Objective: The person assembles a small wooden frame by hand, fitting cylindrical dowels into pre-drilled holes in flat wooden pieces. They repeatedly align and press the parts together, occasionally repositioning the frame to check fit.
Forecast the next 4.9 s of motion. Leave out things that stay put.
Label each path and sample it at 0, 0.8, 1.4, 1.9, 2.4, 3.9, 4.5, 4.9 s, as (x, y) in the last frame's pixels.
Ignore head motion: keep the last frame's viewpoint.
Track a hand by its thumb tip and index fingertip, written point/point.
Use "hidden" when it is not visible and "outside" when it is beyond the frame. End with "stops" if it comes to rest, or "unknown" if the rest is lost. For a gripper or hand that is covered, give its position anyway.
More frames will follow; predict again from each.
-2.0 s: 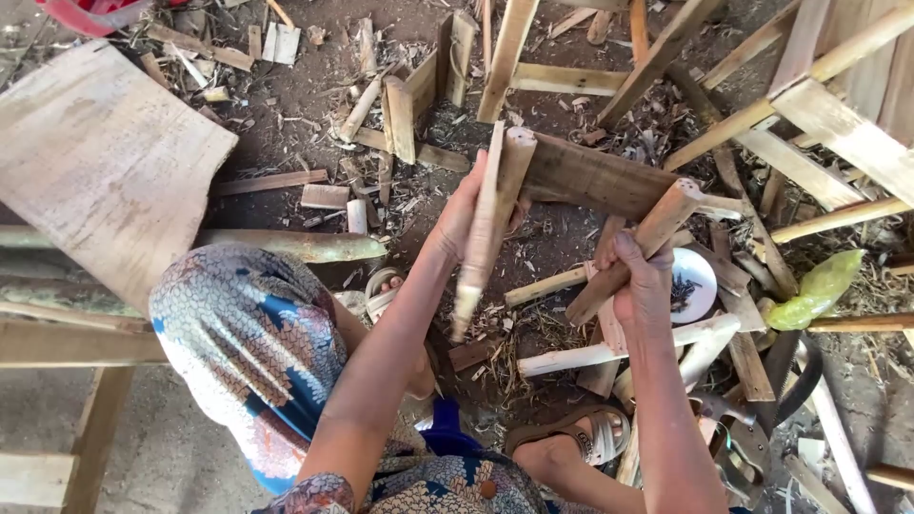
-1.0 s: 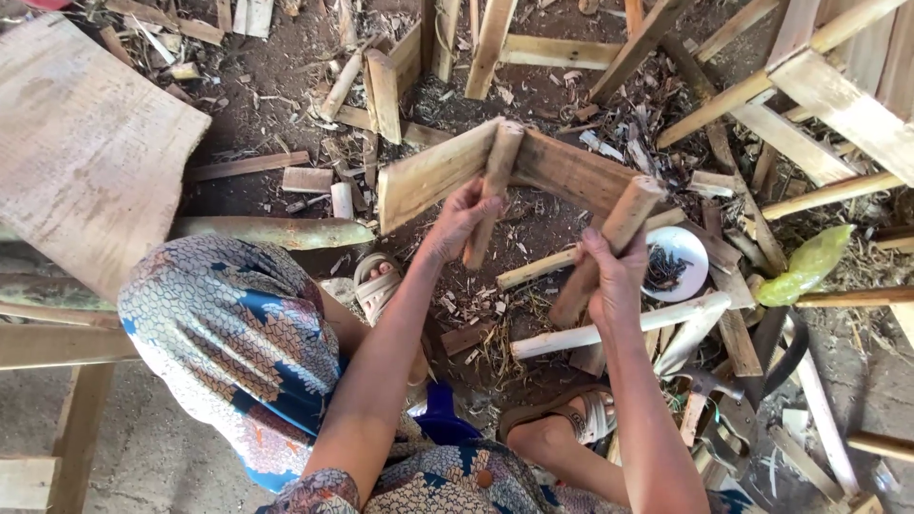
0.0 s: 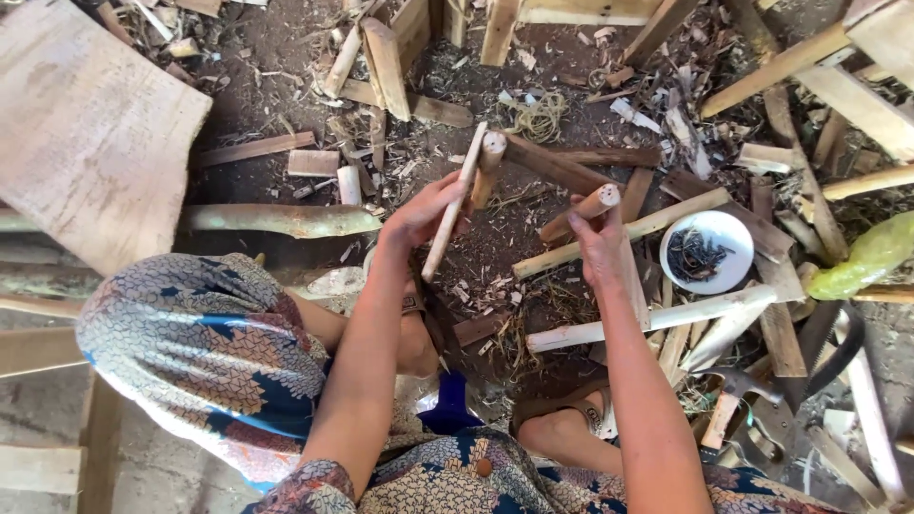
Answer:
short-legged wooden frame with two wide planks: (536, 160) (537, 163) (537, 170) (518, 210) (518, 210) (528, 155) (527, 152) (532, 144)
left hand: (470, 179)/(476, 171) (468, 193)/(469, 167) (457, 173)/(467, 169) (400, 88)/(361, 51) (397, 104)/(376, 70) (471, 173)/(465, 144) (467, 194)/(447, 160) (462, 193)/(454, 158)
right hand: (568, 213)/(596, 190) (566, 209)/(584, 194) (610, 229)/(644, 184) (877, 283)/(878, 255) (811, 231)/(825, 202) (553, 214)/(584, 188) (557, 214)/(582, 200) (558, 207)/(583, 193)

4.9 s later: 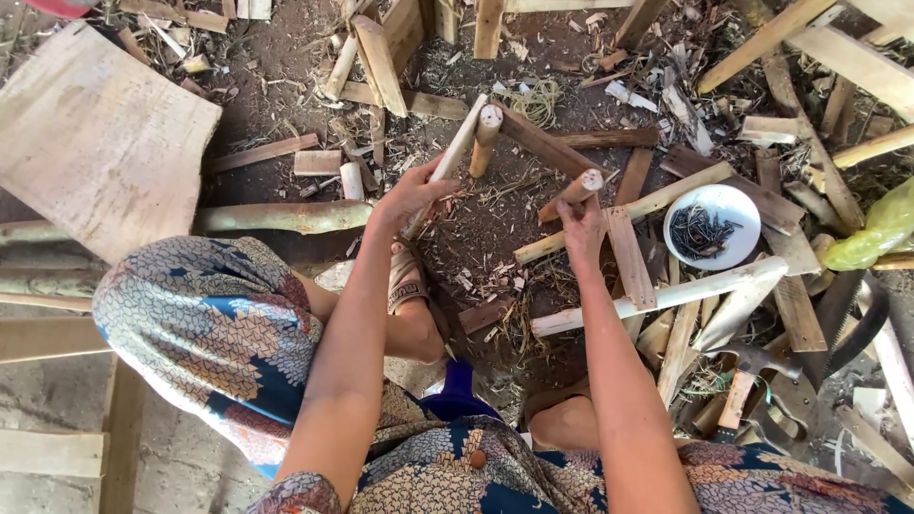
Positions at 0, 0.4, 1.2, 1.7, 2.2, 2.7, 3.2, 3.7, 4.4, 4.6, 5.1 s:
short-legged wooden frame with two wide planks: (526, 134) (525, 136) (531, 133) (528, 133) (525, 131) (533, 124) (531, 124) (532, 125) (526, 122) (524, 120) (534, 116)
H-shaped frame of two long poles and a slat: (628, 257) (628, 257) (628, 257) (634, 252) (634, 235) (628, 230) (625, 228) (643, 225) (617, 248) (575, 260) (507, 253)
left hand: (459, 187)/(451, 154) (455, 183)/(448, 156) (462, 180)/(455, 155) (460, 179)/(452, 154) (460, 180)/(452, 157) (462, 176)/(449, 146) (459, 176)/(448, 148) (460, 170)/(447, 148) (453, 161)/(453, 147) (454, 166)/(458, 157) (459, 166)/(459, 132)
right hand: (557, 196)/(582, 181) (618, 219)/(620, 200) (649, 267)/(677, 257) (660, 285)/(659, 294) (669, 242)/(701, 271) (678, 243)/(689, 248) (649, 237)/(689, 249) (670, 238)/(727, 234) (699, 265)/(722, 197) (651, 291)/(657, 225) (514, 254)/(485, 255)

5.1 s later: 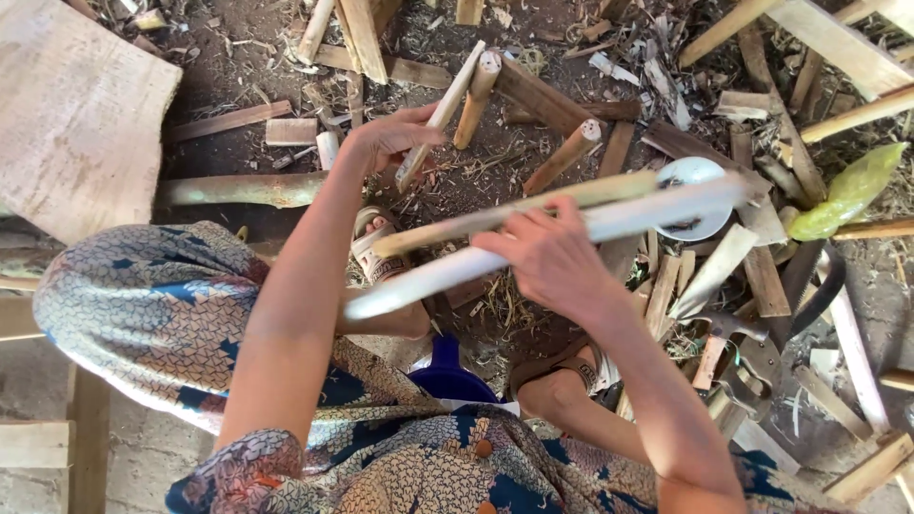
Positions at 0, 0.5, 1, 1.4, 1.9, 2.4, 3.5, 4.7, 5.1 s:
short-legged wooden frame with two wide planks: (526, 90) (523, 82) (523, 94) (516, 66) outside outside (626, 3) outside outside
H-shaped frame of two long poles and a slat: (511, 236) (475, 235) (492, 248) (495, 247) (484, 227) (516, 164) (507, 165) (466, 132) (469, 133)
left hand: (446, 143)/(445, 106) (442, 146)/(449, 98) (461, 142)/(446, 122) (452, 111)/(439, 106) (491, 14)/(479, 16) outside (486, 52)/outside outside outside
right hand: (507, 236)/(477, 237) (486, 234)/(458, 229) (562, 239)/(565, 235) (546, 239)/(576, 232) (541, 227)/(563, 199) (558, 186)/(573, 155) (575, 170)/(593, 155) (515, 153)/(555, 102) (496, 177)/(508, 160)

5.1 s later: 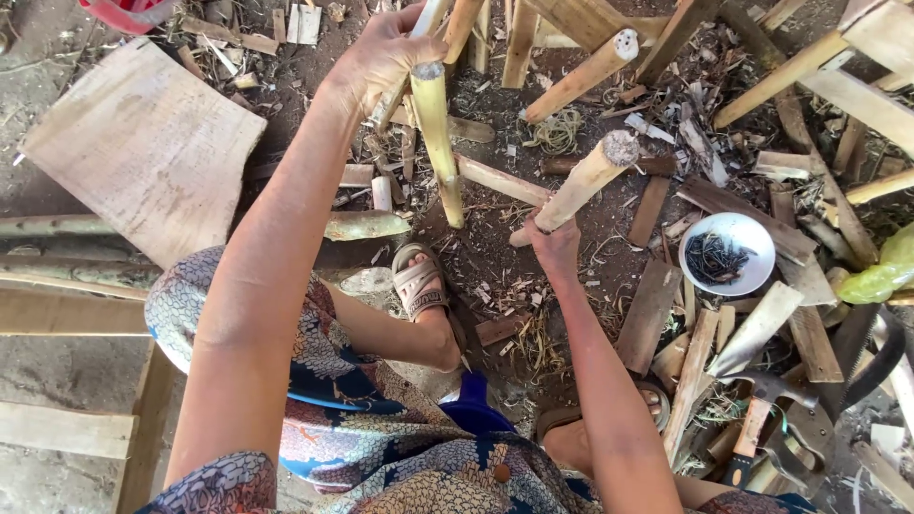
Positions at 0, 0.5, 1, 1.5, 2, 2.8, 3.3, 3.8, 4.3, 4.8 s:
short-legged wooden frame with two wide planks: (564, 14) (560, 2) outside outside (538, 19) (527, 71) (503, 69) (522, 85) (516, 85) (523, 90)
H-shaped frame of two long poles and a slat: (504, 183) (505, 180) (506, 184) (505, 184) (502, 189) (498, 203) (570, 215) (567, 208) (541, 195) (533, 223)
left hand: (443, 59)/(441, 2) (453, 60)/outside (455, 65)/(453, 5) (461, 45)/(462, 10) (451, 66)/(446, 53) (462, 117)/(464, 102) (470, 127)/(453, 109) (478, 145)/(460, 129) (476, 143)/(457, 124) (484, 144)/(464, 127)
right hand: (527, 223)/(539, 208) (534, 222)/(548, 204) (534, 229)/(553, 204) (532, 228)/(554, 200) (531, 231)/(550, 208) (517, 244)/(531, 214) (518, 253)/(562, 236) (473, 216)/(493, 213) (487, 212)/(495, 199) (482, 221)/(488, 213)

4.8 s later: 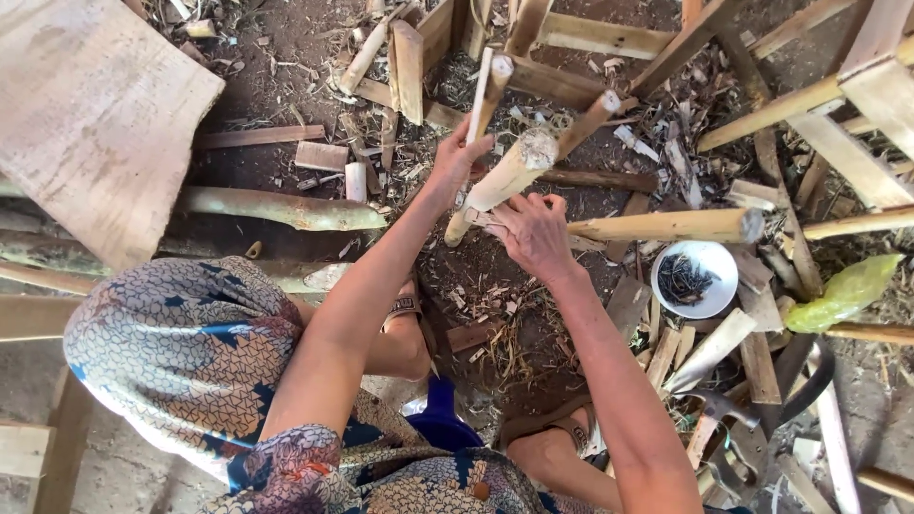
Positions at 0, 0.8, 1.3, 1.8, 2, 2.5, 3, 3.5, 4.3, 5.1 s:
short-legged wooden frame with two wide planks: (543, 81) (544, 82) (537, 92) (540, 82) (539, 81) (531, 73) (536, 68) (556, 76) stops
left hand: (494, 136)/(472, 112) (493, 140)/(475, 127) (476, 159)/(469, 164) (486, 149)/(470, 152) (480, 153)/(467, 158) (459, 154)/(465, 150) (460, 167)/(463, 146) (507, 183)/(469, 144) (502, 190)/(465, 155) (503, 189)/(466, 153)
right hand: (489, 224)/(496, 216) (487, 218)/(496, 211) (489, 219)/(499, 215) (485, 220)/(494, 212) (485, 220)/(494, 209) (489, 214)/(500, 207) (492, 208)/(502, 204) (493, 205)/(499, 195) (539, 229)/(555, 239) (554, 237)/(562, 247)

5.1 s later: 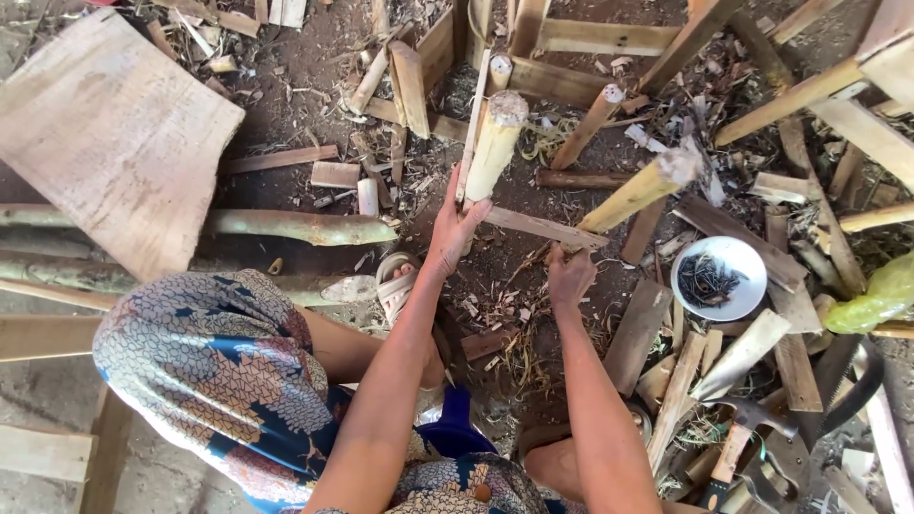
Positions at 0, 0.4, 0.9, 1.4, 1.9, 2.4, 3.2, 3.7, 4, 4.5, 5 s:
short-legged wooden frame with two wide planks: (546, 80) (546, 84) (548, 84) (551, 90) (558, 95) (551, 90) (549, 93) (547, 93) (549, 90) (539, 81) (541, 87)
left hand: (494, 196)/(461, 162) (495, 199)/(462, 165) (496, 198)/(463, 164) (453, 189)/(460, 164) (465, 193)/(462, 173) (463, 191)/(460, 172) (460, 193)/(458, 176) (458, 194)/(460, 177) (456, 191)/(461, 172) (475, 190)/(491, 194) (482, 198)/(501, 202)
right hand: (556, 242)/(565, 251) (554, 258)/(578, 241) (578, 240)/(637, 197) (578, 232)/(622, 198) (577, 229)/(613, 202) (582, 222)/(613, 197) (575, 219)/(607, 195) (579, 222)/(608, 203) (580, 222)/(610, 202) (578, 221)/(605, 198) (602, 214)/(619, 204)

